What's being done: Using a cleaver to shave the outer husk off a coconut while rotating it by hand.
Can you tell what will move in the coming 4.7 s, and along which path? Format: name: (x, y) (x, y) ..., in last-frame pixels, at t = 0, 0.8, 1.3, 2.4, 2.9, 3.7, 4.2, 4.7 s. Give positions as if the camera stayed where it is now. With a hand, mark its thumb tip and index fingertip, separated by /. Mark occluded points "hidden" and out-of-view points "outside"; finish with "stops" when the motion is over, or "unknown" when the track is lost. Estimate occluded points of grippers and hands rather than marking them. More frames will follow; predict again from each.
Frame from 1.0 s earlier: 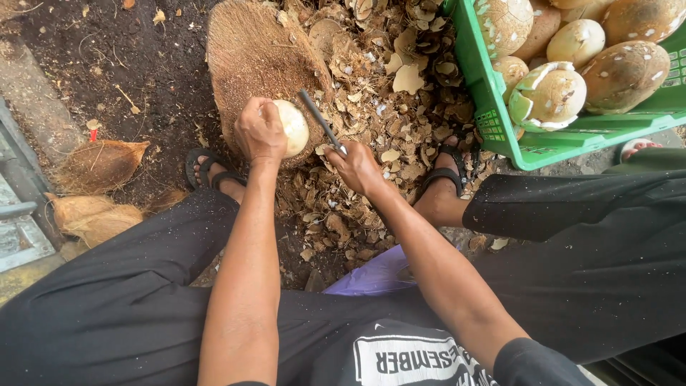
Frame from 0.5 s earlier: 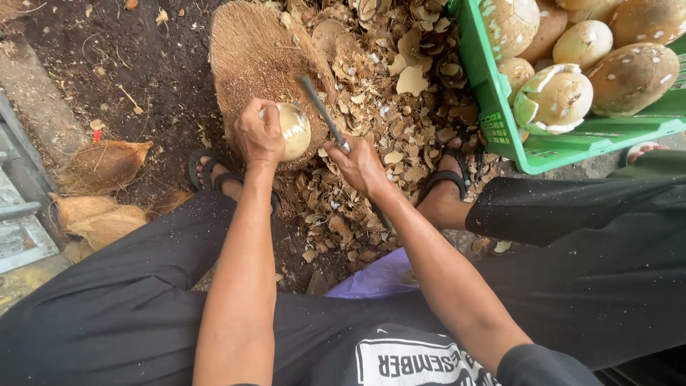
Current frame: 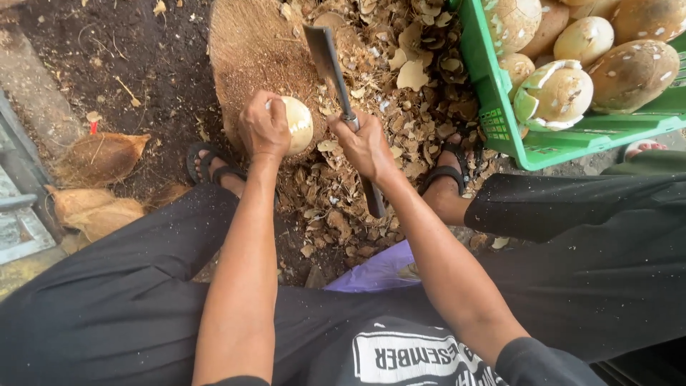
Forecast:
pale round coconut: (290, 125) (273, 130) (278, 129) (281, 125) (279, 151) (293, 128) (273, 130) (469, 74)
dark metal cleaver: (347, 116) (327, 128) (327, 134) (331, 122) (340, 133) (344, 139) (337, 133) (338, 136)
left hand: (272, 96)/(279, 103) (244, 104)/(254, 113) (252, 103)/(257, 110) (249, 105)/(257, 109) (300, 143)/(264, 129) (275, 100)/(273, 103) (294, 115)/(252, 110) (506, 62)/(447, 41)
right hand: (332, 118)/(338, 135) (312, 142)/(317, 158) (315, 140)/(318, 155) (323, 132)/(322, 141) (327, 147)/(335, 156) (323, 145)/(328, 153) (333, 143)/(341, 145) (331, 143)/(336, 136)

